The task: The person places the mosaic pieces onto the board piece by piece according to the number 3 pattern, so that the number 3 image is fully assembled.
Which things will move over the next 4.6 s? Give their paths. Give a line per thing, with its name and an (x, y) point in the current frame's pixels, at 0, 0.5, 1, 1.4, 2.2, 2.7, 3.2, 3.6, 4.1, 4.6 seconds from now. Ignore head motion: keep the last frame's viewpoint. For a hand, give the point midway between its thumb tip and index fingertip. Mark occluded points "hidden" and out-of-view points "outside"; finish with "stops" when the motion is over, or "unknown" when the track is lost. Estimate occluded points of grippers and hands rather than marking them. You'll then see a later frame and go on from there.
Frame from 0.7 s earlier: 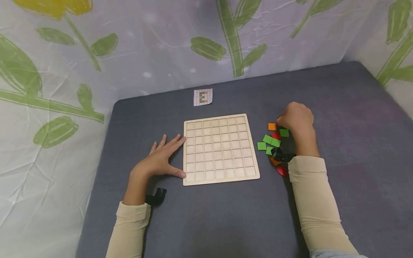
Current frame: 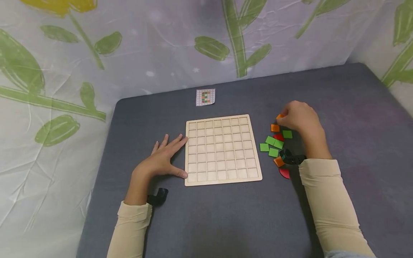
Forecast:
orange square tile: (279, 118) (268, 118) (259, 122) (253, 123) (242, 126) (236, 128) (233, 129) (229, 130) (227, 129) (226, 129)
right hand: (276, 121) (264, 120) (255, 124) (248, 126) (237, 128) (232, 129) (228, 132) (225, 131) (224, 132) (222, 131)

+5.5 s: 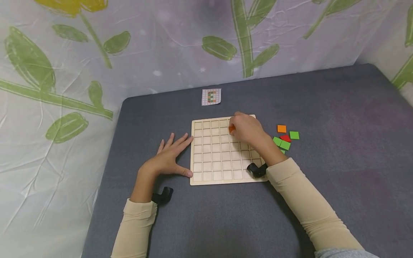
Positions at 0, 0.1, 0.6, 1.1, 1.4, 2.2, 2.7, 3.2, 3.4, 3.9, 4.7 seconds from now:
green square tile: (283, 151) (283, 151) (283, 151) hidden hidden (279, 153) (279, 162) (278, 163) (279, 163) (279, 164) (274, 155)
right hand: (228, 132) (228, 132) (230, 132) (237, 135) (252, 140) (276, 158) (275, 167) (275, 168) (275, 168) (277, 168) (271, 157)

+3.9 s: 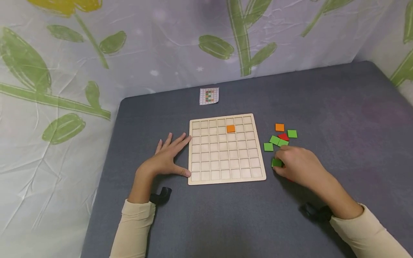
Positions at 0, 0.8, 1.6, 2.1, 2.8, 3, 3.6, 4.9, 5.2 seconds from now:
green square tile: (277, 163) (272, 154) (264, 147) (257, 143) (252, 139) (250, 139) (247, 136) (234, 133) (232, 133)
right hand: (275, 167) (269, 156) (263, 149) (258, 146) (251, 142) (250, 142) (247, 139) (234, 135) (232, 134)

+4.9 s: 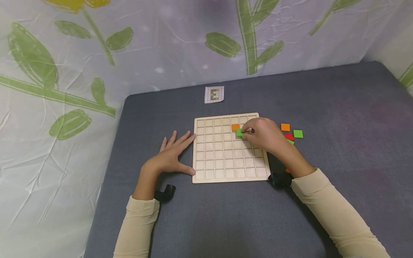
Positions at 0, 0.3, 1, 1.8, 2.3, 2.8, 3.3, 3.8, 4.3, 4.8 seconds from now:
green square tile: (239, 133) (238, 132) (232, 129) (227, 129) stops
right hand: (239, 134) (237, 134) (230, 131) (226, 131) stops

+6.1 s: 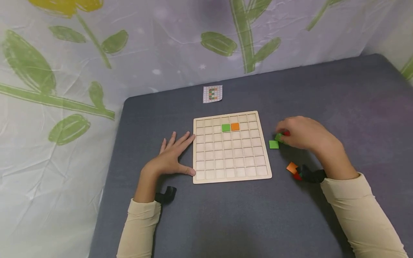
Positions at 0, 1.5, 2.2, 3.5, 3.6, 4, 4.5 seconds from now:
red quarter-circle tile: (287, 133) (289, 130) (288, 128) (287, 129) (287, 129) (284, 123) (279, 121)
right hand: (277, 139) (285, 132) (282, 133) (284, 133) (284, 133) (280, 126) (276, 123)

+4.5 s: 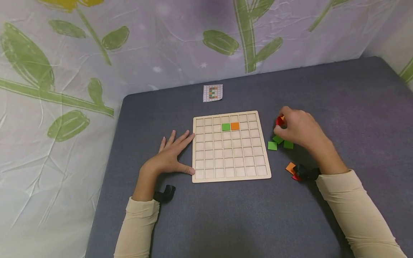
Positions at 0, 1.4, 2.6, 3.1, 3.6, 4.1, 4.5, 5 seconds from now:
red quarter-circle tile: (279, 122) (257, 123) (236, 128) (231, 130) (226, 131) (220, 130) stops
right hand: (276, 124) (255, 125) (234, 131) (229, 133) (225, 133) (219, 131) (217, 130) (215, 128)

